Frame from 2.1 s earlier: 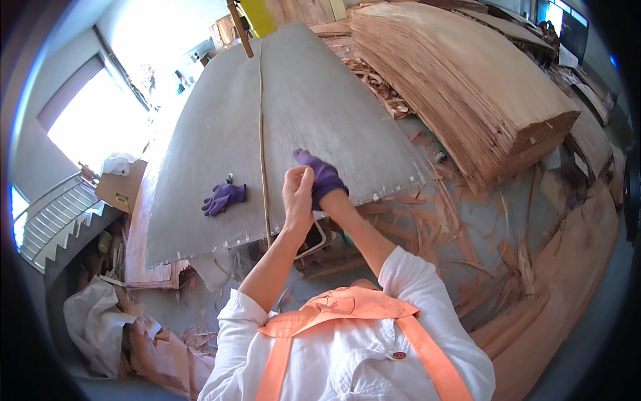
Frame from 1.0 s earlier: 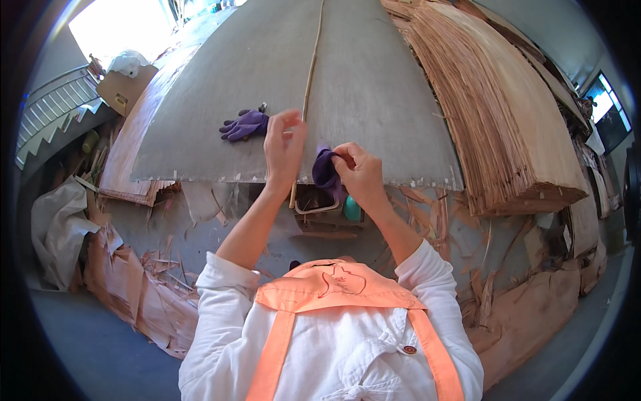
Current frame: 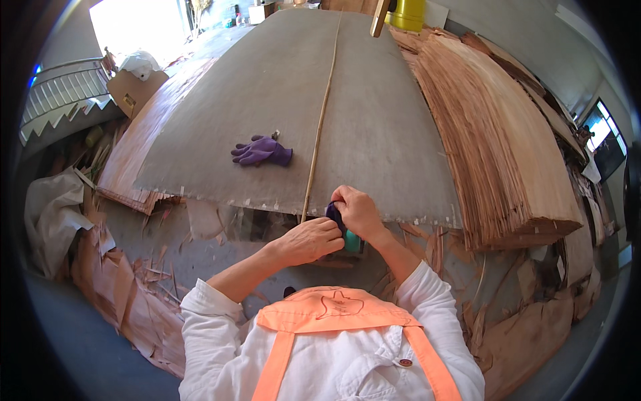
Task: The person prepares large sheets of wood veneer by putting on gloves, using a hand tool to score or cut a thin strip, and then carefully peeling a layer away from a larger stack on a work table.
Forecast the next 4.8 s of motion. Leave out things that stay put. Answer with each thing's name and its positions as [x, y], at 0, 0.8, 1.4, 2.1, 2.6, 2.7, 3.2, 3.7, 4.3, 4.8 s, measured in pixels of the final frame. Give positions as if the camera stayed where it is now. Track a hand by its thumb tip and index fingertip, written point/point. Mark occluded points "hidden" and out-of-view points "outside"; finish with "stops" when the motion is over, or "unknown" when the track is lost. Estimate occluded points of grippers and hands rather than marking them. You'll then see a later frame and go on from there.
purple work glove: [335, 216] [335, 173] [303, 131] hidden hidden hidden hidden hidden hidden hidden
left hand: [329, 250]/[334, 245] [319, 180]/[327, 173] [309, 101]/[328, 93] [253, 84]/[263, 60] [315, 112]/[305, 85] [312, 115]/[306, 93] [303, 155]/[300, 149] [331, 178]/[341, 164] [322, 108]/[318, 89] [250, 89]/[244, 78]
right hand: [338, 202]/[337, 195] [319, 202]/[323, 200] [299, 179]/[299, 173] [287, 185]/[287, 181] [300, 177]/[306, 169] [299, 167]/[309, 157] [304, 176]/[306, 169] [313, 176]/[313, 165] [282, 178]/[286, 173] [253, 175]/[253, 168]

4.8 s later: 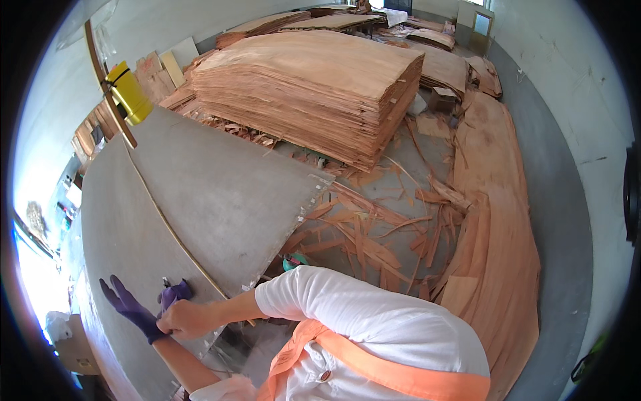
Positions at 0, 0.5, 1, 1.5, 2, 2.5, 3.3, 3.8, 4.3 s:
purple work glove: [174, 295] [174, 295] [180, 300] [169, 324] [178, 359] [165, 368] [152, 371] hidden hidden
left hand: [115, 282]/[105, 277] [145, 336]/[140, 330] [181, 357]/[181, 350] [158, 324]/[150, 320] [164, 353]/[165, 349] [167, 366]/[166, 363] [165, 357]/[159, 353] [155, 347]/[151, 345] [157, 342]/[152, 339]
right hand: [179, 333]/[173, 330] [214, 332]/[207, 330] [196, 272]/[188, 273] [158, 316]/[152, 319] [168, 351]/[161, 354] [169, 342]/[170, 344] [144, 367]/[147, 372] [139, 343]/[139, 346] [125, 325]/[131, 318]

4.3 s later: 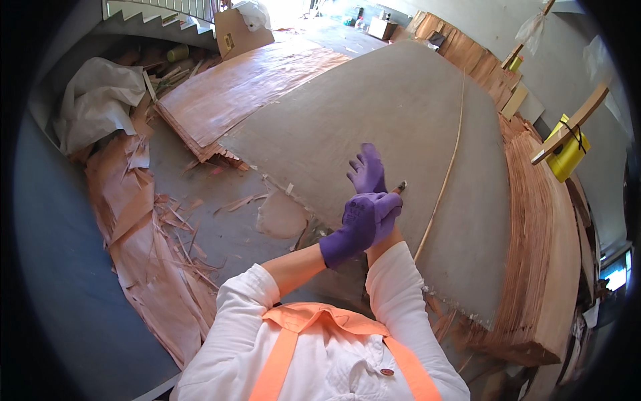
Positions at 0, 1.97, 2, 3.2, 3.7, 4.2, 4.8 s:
long thin bamboo stick: [448, 175] [456, 180] [455, 183] [234, 86] [204, 100] [203, 125] [223, 102]
wooden-handled knife: [400, 188] [378, 193] [369, 191] [145, 119] [167, 116] [173, 127] [184, 124]
large wood veneer sheet: [240, 85] [240, 85] [240, 85] [240, 85] [240, 85] [240, 85] [218, 90]
left hand: [394, 211]/[396, 204] [366, 193]/[369, 193] [355, 191]/[361, 191] [147, 113]/[151, 115] [168, 113]/[171, 117] [173, 130]/[176, 133] [182, 122]/[184, 123]
right hand: [369, 146]/[365, 147] [440, 243]/[436, 244] [440, 243]/[436, 245] [222, 95]/[221, 96] [195, 113]/[194, 115] [210, 149]/[217, 157] [198, 101]/[202, 101]

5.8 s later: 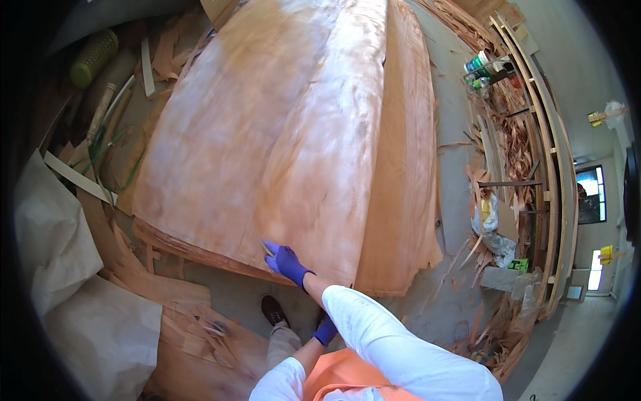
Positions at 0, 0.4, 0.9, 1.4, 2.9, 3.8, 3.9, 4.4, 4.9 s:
long thin bamboo stick: [365, 309] [412, 321] [503, 330] hidden hidden hidden hidden [560, 309] [565, 301]
wooden-handled knife: [341, 296] [349, 303] [243, 315] [254, 260] [594, 310] [576, 305] [572, 306] [555, 308] [550, 312]
large wood veneer sheet: [280, 135] [292, 123] [313, 121] [361, 102] [583, 234] [575, 241] stops
left hand: [346, 310]/[345, 310] [364, 313]/[366, 311] [247, 303]/[252, 289] [282, 260]/[284, 249] [596, 305]/[598, 297] [577, 301]/[579, 296] [573, 302]/[574, 298] [556, 305]/[556, 301] [551, 308]/[550, 304]
right hand: [264, 256]/[264, 238] [387, 249]/[394, 237] [477, 247]/[464, 235] [532, 240]/[524, 232] [576, 315]/[576, 310] [568, 299]/[568, 296] [566, 295]/[565, 293] [563, 292]/[562, 290] [561, 301]/[559, 297]

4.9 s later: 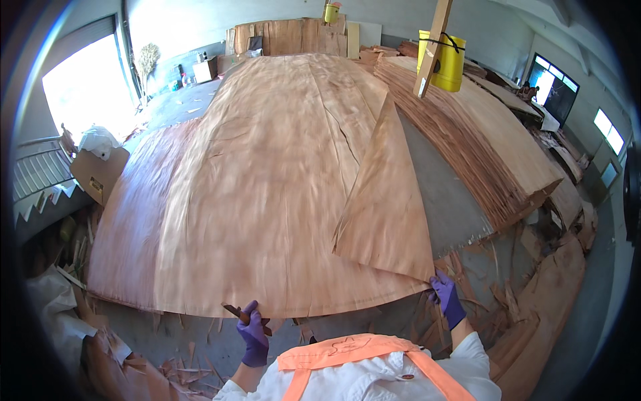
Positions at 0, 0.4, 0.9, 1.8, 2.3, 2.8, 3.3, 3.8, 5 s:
long thin bamboo stick: [434, 270] [438, 251] [416, 188] [429, 173] [432, 190] [414, 188] [400, 187] [314, 121] [314, 121]
wooden-handled knife: [243, 317] [243, 277] [246, 279] [266, 276] [260, 286] [242, 288] [262, 290] [467, 225] [510, 194]
large wood veneer sheet: [290, 175] [292, 164] [304, 169] [301, 183] [326, 192] [328, 190] [322, 183] [339, 175] [339, 175]
left hand: [255, 311]/[254, 303] [259, 274]/[257, 267] [262, 276]/[260, 269] [282, 275]/[282, 270] [278, 283]/[275, 274] [260, 286]/[259, 276] [280, 289]/[276, 284] [465, 240]/[466, 223] [464, 181]/[457, 174]
right hand: [433, 277]/[432, 270] [447, 237]/[440, 240] [454, 235]/[448, 238] [466, 227]/[461, 230] [466, 230]/[460, 235] [461, 233]/[455, 237] [447, 240]/[446, 246] [464, 227]/[450, 224] [509, 193]/[503, 195]

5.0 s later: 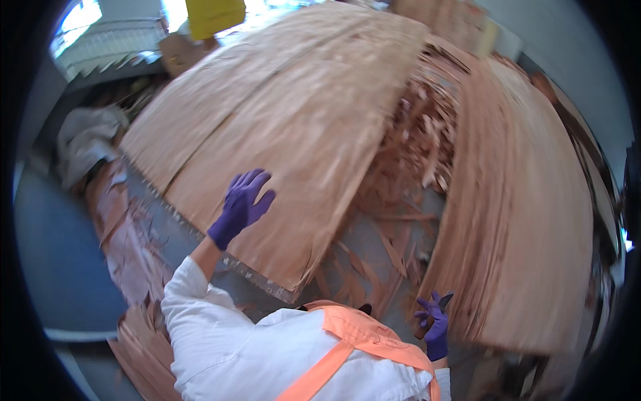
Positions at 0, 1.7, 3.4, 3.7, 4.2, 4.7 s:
wooden-handled knife: [439, 308] [335, 57] [322, 96] [330, 154] [328, 187] [323, 194]
white perforated tape strip: hidden [230, 29] [308, 108] [326, 172] [328, 205] [330, 212]
left hand: [270, 194]/[266, 178] [253, 52]/[258, 59] [168, 115]/[167, 130] [299, 263]/[287, 265] [322, 256]/[312, 252] [322, 249]/[313, 245]
right hand: [437, 304]/[431, 297] [324, 65]/[318, 62] [319, 100]/[311, 113] [331, 161]/[326, 169] [330, 199]/[326, 207] [326, 207]/[320, 215]

